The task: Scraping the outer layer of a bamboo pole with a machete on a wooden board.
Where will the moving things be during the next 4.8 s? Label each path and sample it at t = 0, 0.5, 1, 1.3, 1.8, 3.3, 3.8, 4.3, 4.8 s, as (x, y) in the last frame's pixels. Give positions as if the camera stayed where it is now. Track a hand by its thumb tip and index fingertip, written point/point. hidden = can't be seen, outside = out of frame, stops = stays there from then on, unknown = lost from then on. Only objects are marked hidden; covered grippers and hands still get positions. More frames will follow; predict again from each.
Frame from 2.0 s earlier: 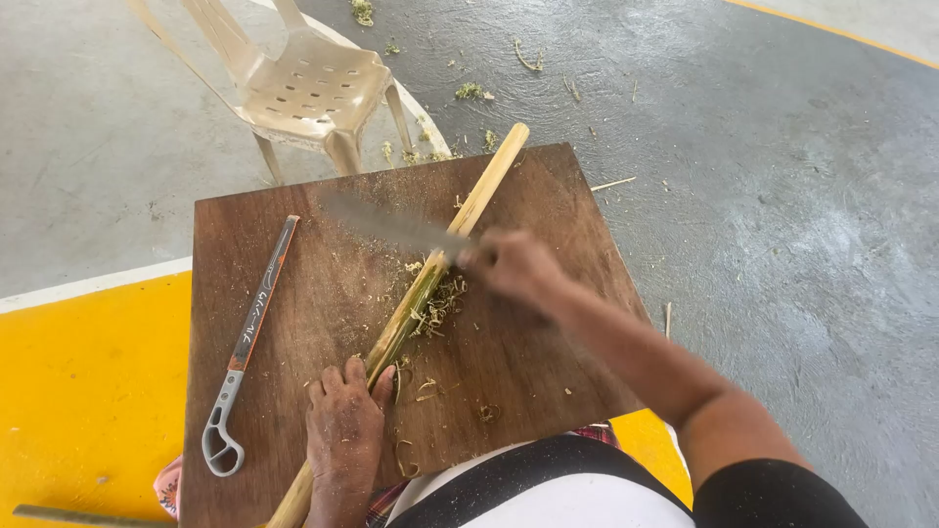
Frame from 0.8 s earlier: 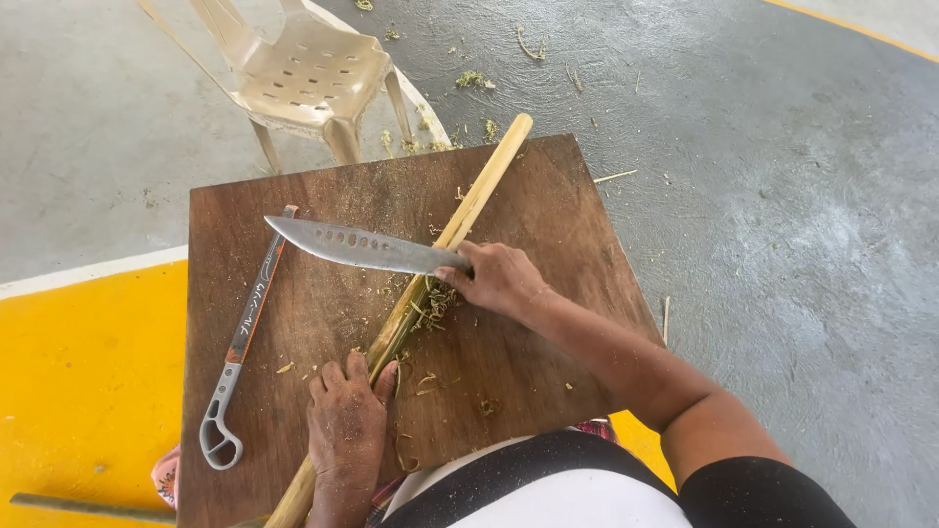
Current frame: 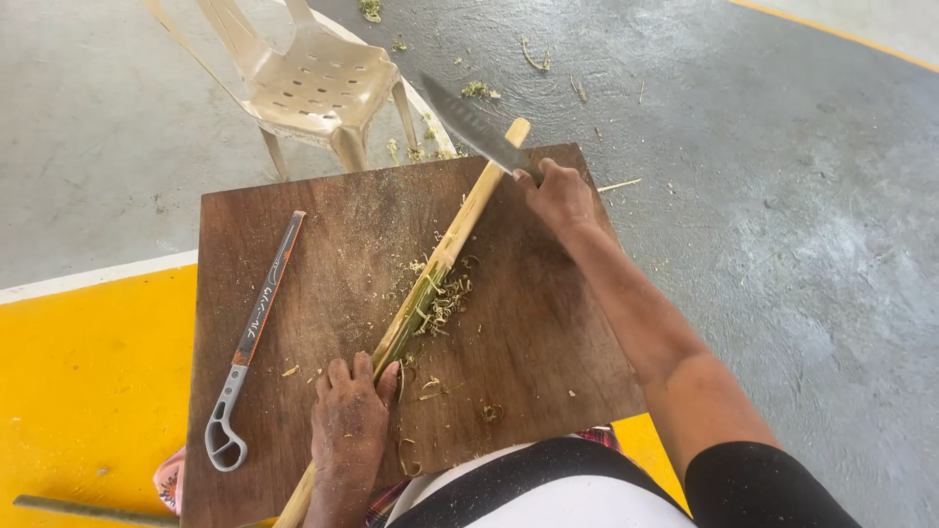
machete: (489, 142) (478, 154) (482, 159) (439, 206) (470, 193) (429, 229) (406, 243) (446, 190) (414, 222)
right hand: (518, 178)/(535, 186) (517, 192)/(535, 202) (512, 205)/(528, 214) (491, 235)/(510, 236) (512, 227)/(531, 234) (488, 256)/(509, 256) (464, 265)/(483, 262) (498, 225)/(508, 229) (475, 246)/(480, 255)

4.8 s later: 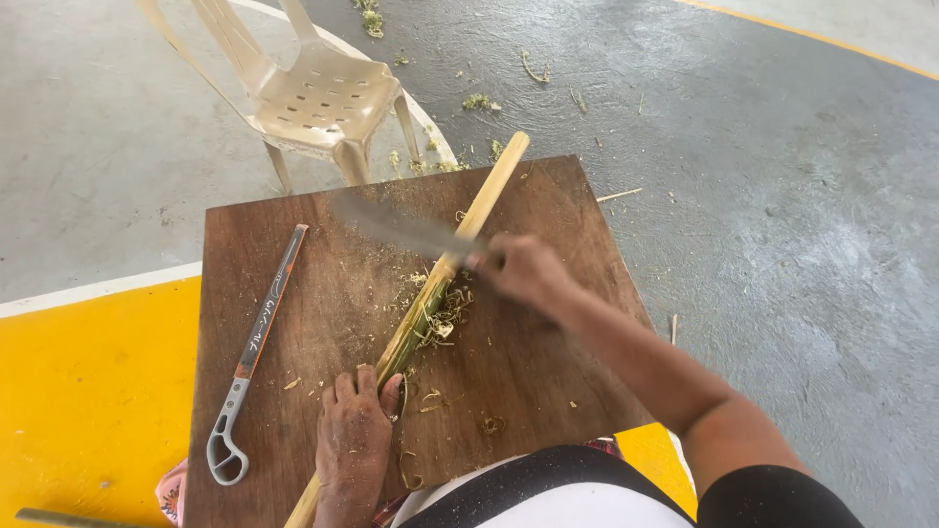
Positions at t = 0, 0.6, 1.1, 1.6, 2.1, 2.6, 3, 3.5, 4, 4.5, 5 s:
machete: (418, 235) (537, 162) (563, 219) (565, 232) (568, 228) (570, 226) (573, 224) (547, 350) (512, 262) (515, 177) (517, 142)
bamboo pole: (408, 329) (402, 334) (402, 331) (383, 326) (407, 279) (420, 264) (393, 317) (365, 351) (312, 368) (373, 349) (417, 319)
left hand: (398, 380)/(367, 377) (391, 376)/(363, 376) (378, 377)/(358, 384) (398, 338)/(365, 322) (446, 238)/(425, 207) (464, 187)/(488, 173) (422, 229)/(431, 226) (339, 438)/(309, 414) (301, 415)/(268, 381) (398, 345)/(375, 305) (400, 388)/(368, 372)
right hand: (479, 258)/(484, 267) (557, 196)/(567, 215) (581, 264)/(602, 274) (580, 269)/(601, 278) (586, 265)/(608, 274) (586, 266)/(607, 274) (590, 266)/(613, 269) (608, 373)/(609, 365) (560, 284)/(566, 280) (551, 215)/(561, 224) (540, 180)/(556, 185)

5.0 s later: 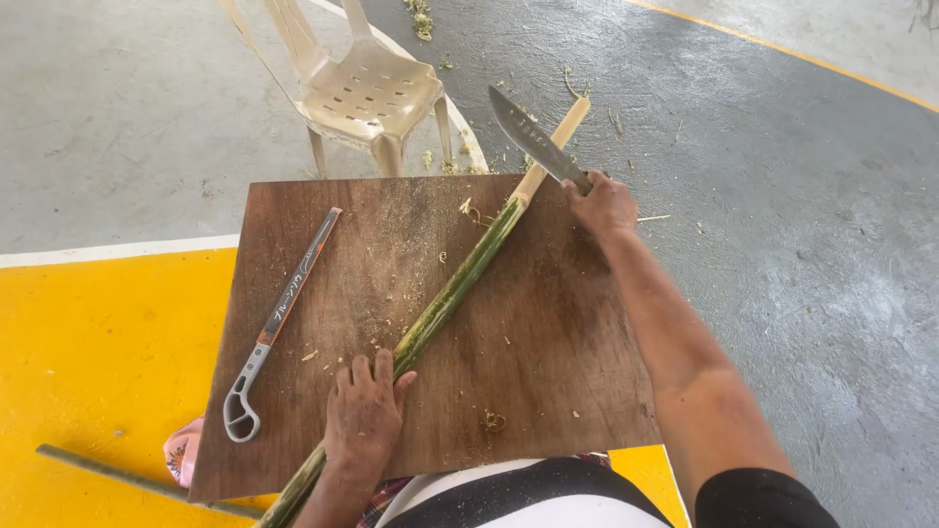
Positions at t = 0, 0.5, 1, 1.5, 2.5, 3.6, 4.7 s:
machete: (546, 151) (512, 177) (482, 221) (514, 190) (441, 254) (470, 244) (515, 151)
bamboo pole: (434, 312) (437, 319) (437, 314) (443, 309) (449, 306) (429, 296) (433, 285)
left hand: (412, 376)/(382, 359) (413, 385)/(379, 373) (407, 387)/(374, 374) (409, 390)/(377, 369) (408, 391)/(378, 370) (437, 309)/(421, 285) (442, 296)/(427, 280)
right hand: (565, 189)/(580, 196) (540, 218)/(555, 225) (516, 253)/(532, 251) (537, 216)/(549, 229) (477, 286)/(504, 271) (518, 280)/(526, 283) (532, 182)/(555, 190)

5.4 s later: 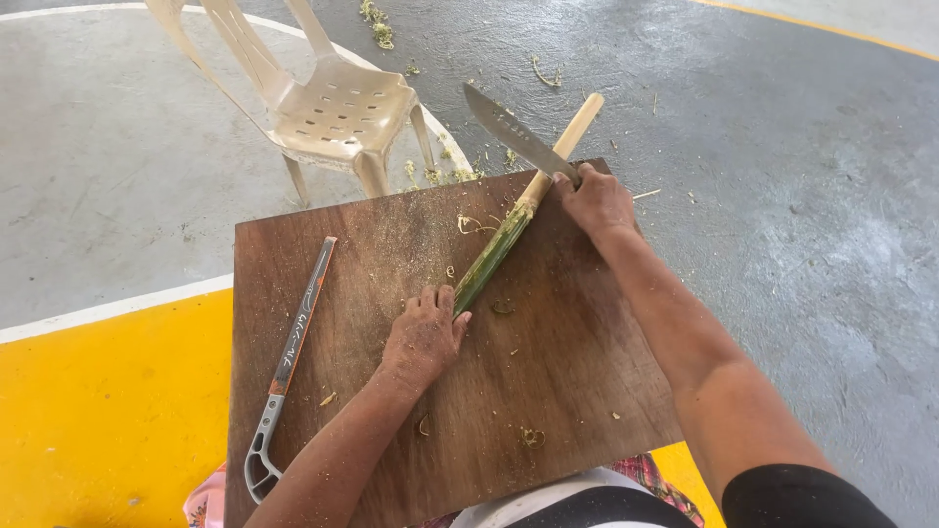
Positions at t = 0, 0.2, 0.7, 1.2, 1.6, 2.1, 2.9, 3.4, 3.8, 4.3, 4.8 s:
machete: (528, 144) (465, 197) (505, 159) (529, 144) (516, 147) (485, 179) (483, 181) (509, 151) (519, 149) (521, 148) (478, 198)
bamboo pole: (452, 308) (453, 306) (456, 300) (458, 295) (461, 295) (463, 290) (463, 292) stops
left hand: (467, 316)/(443, 296) (464, 318)/(444, 293) (462, 319)/(448, 282) (462, 309)/(446, 278) (464, 312)/(447, 277) (462, 320)/(452, 280) (464, 316)/(450, 281) (464, 314)/(449, 282) (467, 319)/(452, 283) (466, 323)/(460, 279) (459, 329)/(462, 284)
right hand: (549, 182)/(568, 190) (525, 214)/(540, 209) (546, 191)/(564, 196) (550, 183)/(569, 191) (547, 183)/(564, 190) (537, 199)/(556, 202) (533, 204)/(553, 205) (544, 188)/(563, 195) (549, 186)/(563, 192) (552, 184)/(569, 193) (533, 213)/(550, 211)

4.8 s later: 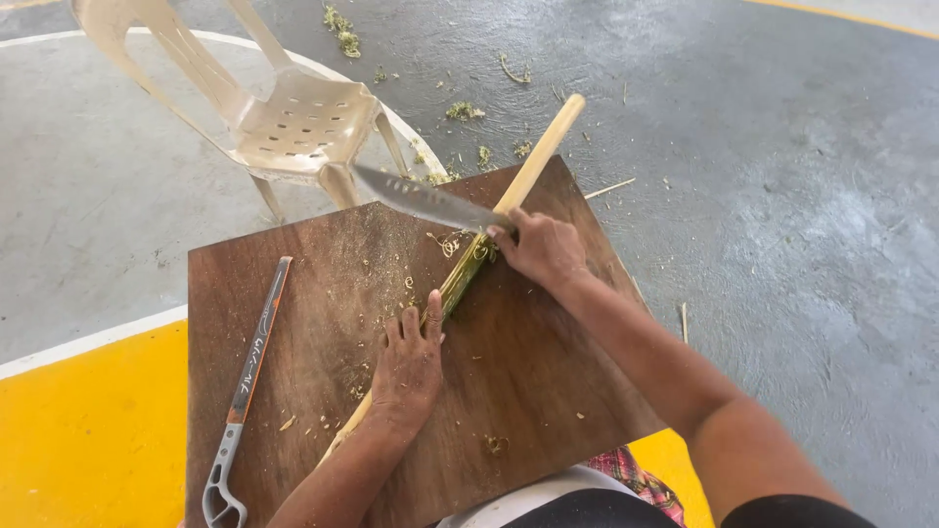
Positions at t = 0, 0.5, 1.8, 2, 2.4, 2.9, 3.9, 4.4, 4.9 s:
machete: (443, 207) (489, 155) (474, 170) (450, 205) (461, 194) (498, 157) (447, 200) (406, 261) (524, 165)
bamboo pole: (437, 309) (441, 305) (445, 302) (445, 304) (445, 304) (446, 306) (449, 305) (445, 314) (420, 326)
left hand: (432, 342)/(432, 295) (460, 306)/(436, 292) (461, 308)/(438, 281) (462, 312)/(438, 285) (461, 311)/(439, 286) (462, 311)/(440, 290) (464, 311)/(442, 285) (467, 313)/(439, 288) (446, 323)/(431, 293)
right hand: (499, 219)/(517, 216) (525, 194)/(544, 202) (519, 205)/(538, 206) (505, 224)/(523, 214) (513, 211)/(533, 215) (524, 199)/(543, 205) (508, 232)/(525, 231) (478, 278)/(490, 267) (553, 198)/(568, 202)

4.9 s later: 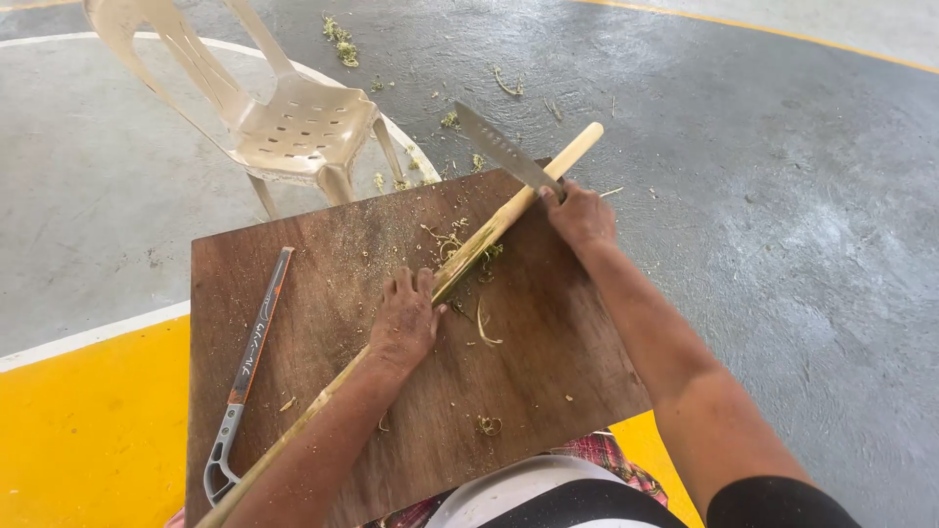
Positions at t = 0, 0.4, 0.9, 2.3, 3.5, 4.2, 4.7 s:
machete: (514, 158) (443, 192) (454, 191) (474, 166) (488, 161) (439, 209) (475, 184)
bamboo pole: (412, 312) (427, 298) stops
right hand: (541, 190)/(555, 195) (491, 218)/(508, 218) (498, 217)/(513, 218) (507, 202)/(528, 208) (513, 198)/(532, 199) (487, 237)/(508, 222) (511, 218)/(526, 213)

